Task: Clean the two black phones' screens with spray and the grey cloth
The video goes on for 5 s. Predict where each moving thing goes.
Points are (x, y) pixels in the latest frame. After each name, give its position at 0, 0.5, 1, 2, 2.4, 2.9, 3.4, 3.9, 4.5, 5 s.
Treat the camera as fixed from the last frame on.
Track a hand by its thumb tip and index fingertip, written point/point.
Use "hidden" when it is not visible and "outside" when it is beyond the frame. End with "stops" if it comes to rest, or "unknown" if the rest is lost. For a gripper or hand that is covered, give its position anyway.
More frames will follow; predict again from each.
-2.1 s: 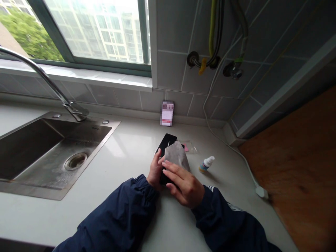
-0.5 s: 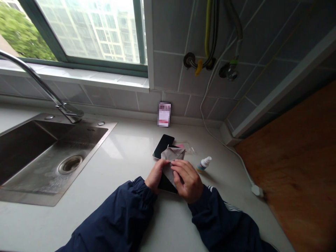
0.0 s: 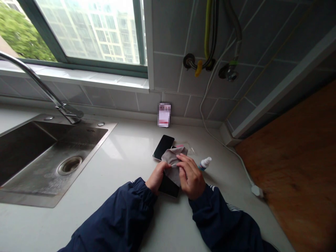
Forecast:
black phone: (171, 177) (173, 179) (171, 172) (166, 164) (170, 166) (172, 176) (168, 163) (169, 163) (171, 174) (170, 172)
grey cloth: (174, 160) (176, 165) (172, 165) (160, 178) (165, 174) (171, 163) (162, 177) (162, 176) (170, 163) (169, 162)
left hand: (171, 164)/(173, 162) (173, 174)/(175, 165) (159, 149)/(177, 154) (148, 149)/(175, 155) (154, 153)/(181, 159) (159, 155)/(179, 151) (149, 152)/(176, 153) (151, 152)/(178, 155) (159, 155)/(180, 151) (156, 155)/(178, 151)
right hand: (182, 168)/(173, 164) (179, 167)/(173, 153) (167, 188)/(167, 159) (160, 223)/(151, 184) (161, 204)/(159, 168) (168, 184)/(167, 155) (156, 217)/(152, 175) (156, 210)/(154, 173) (166, 186)/(169, 156) (165, 187)/(168, 156)

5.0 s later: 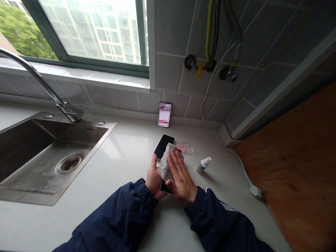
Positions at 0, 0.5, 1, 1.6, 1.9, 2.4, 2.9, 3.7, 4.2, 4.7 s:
black phone: (170, 172) (165, 159) (164, 159) (171, 170) (173, 175) (172, 176) (171, 173) (167, 165) (168, 165) (172, 167)
grey cloth: (170, 162) (161, 171) (160, 174) (170, 163) (175, 160) (174, 164) (172, 168) (167, 173) (163, 176) (167, 172)
left hand: (156, 154)/(178, 150) (146, 150)/(176, 154) (147, 149)/(175, 152) (160, 153)/(179, 153) (165, 154)/(183, 155) (161, 153)/(179, 151) (159, 152)/(178, 155) (152, 150)/(177, 158) (151, 150)/(177, 155) (155, 151)/(179, 155)
right hand: (165, 186)/(169, 156) (156, 214)/(155, 170) (154, 212)/(152, 174) (164, 184)/(170, 156) (169, 177)/(175, 152) (166, 183)/(168, 156) (165, 186)/(163, 159) (160, 202)/(155, 171) (160, 213)/(152, 180) (166, 191)/(161, 165)

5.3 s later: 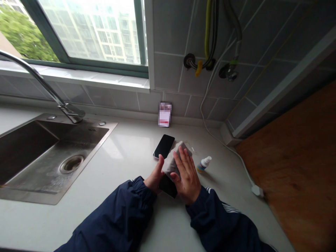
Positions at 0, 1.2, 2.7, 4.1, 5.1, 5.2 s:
black phone: (172, 176) (165, 161) (171, 175) (170, 164) (171, 174) (171, 173)
grey cloth: (176, 160) (168, 166) (176, 160) (167, 173) (175, 161) (174, 161)
left hand: (162, 155)/(183, 158) (149, 147)/(173, 149) (162, 152)/(181, 154) (152, 150)/(179, 155) (160, 152)/(182, 155) (158, 152)/(181, 155)
right hand: (171, 174)/(175, 152) (167, 188)/(164, 162) (172, 174)/(178, 151) (158, 204)/(158, 168) (169, 176)/(173, 154) (168, 178)/(172, 155)

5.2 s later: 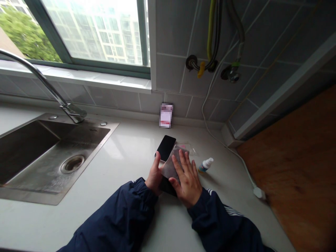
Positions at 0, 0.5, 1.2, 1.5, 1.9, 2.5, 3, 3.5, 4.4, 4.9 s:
black phone: (173, 174) (171, 166) (173, 175) (172, 168) (169, 163) (163, 160) (167, 162) (172, 173) (174, 169) (167, 164)
grey cloth: (176, 162) (170, 168) (177, 164) (172, 168) (168, 173) (167, 173) (174, 168) (179, 163) (175, 169) (175, 166)
left hand: (160, 153)/(182, 156) (156, 151)/(180, 155) (161, 153)/(185, 159) (157, 152)/(182, 158) (152, 150)/(179, 153) (144, 148)/(170, 149) (155, 149)/(174, 150) (170, 157)/(182, 157) (170, 160)/(180, 163) (156, 149)/(174, 150)
right hand: (169, 179)/(173, 156) (165, 195)/(165, 165) (169, 187)/(170, 159) (165, 196)/(165, 164) (161, 210)/(156, 177) (161, 198)/(156, 180) (165, 187)/(166, 163) (172, 176)/(181, 154) (162, 191)/(163, 166) (168, 181)/(166, 163)

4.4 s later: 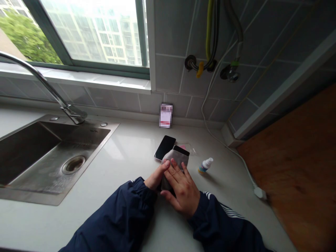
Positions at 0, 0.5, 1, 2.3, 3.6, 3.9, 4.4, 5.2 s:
black phone: (174, 169) (167, 164) (170, 172) hidden (173, 169) (166, 163) (170, 172) (174, 174)
grey cloth: (174, 169) (175, 166) (179, 162) (173, 173) (173, 170) (169, 173) (178, 162) (175, 166)
left hand: (169, 160)/(179, 163) (156, 149)/(174, 151) (161, 151)/(180, 154) unknown
right hand: (162, 191)/(163, 166) (168, 182)/(166, 163) (174, 174)/(179, 153) (166, 188)/(162, 170) (162, 193)/(161, 167) (161, 196)/(159, 172) (171, 179)/(176, 155) (164, 190)/(167, 163)

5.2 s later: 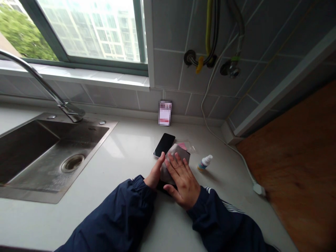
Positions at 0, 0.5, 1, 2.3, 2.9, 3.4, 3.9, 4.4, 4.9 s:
black phone: (173, 172) (171, 171) (173, 176) (173, 177) (172, 164) (173, 172) (172, 171) (170, 171) (174, 169)
grey cloth: (175, 164) (178, 162) (179, 164) (180, 163) (171, 169) (176, 164) (179, 160) (177, 160) (175, 166)
right hand: (163, 187)/(166, 160) (171, 174)/(179, 152) (168, 179)/(173, 156) (171, 174)/(176, 152) (161, 192)/(159, 167) (167, 181)/(167, 159) (175, 170)/(179, 150) (172, 173)/(175, 153) (161, 192)/(161, 165)

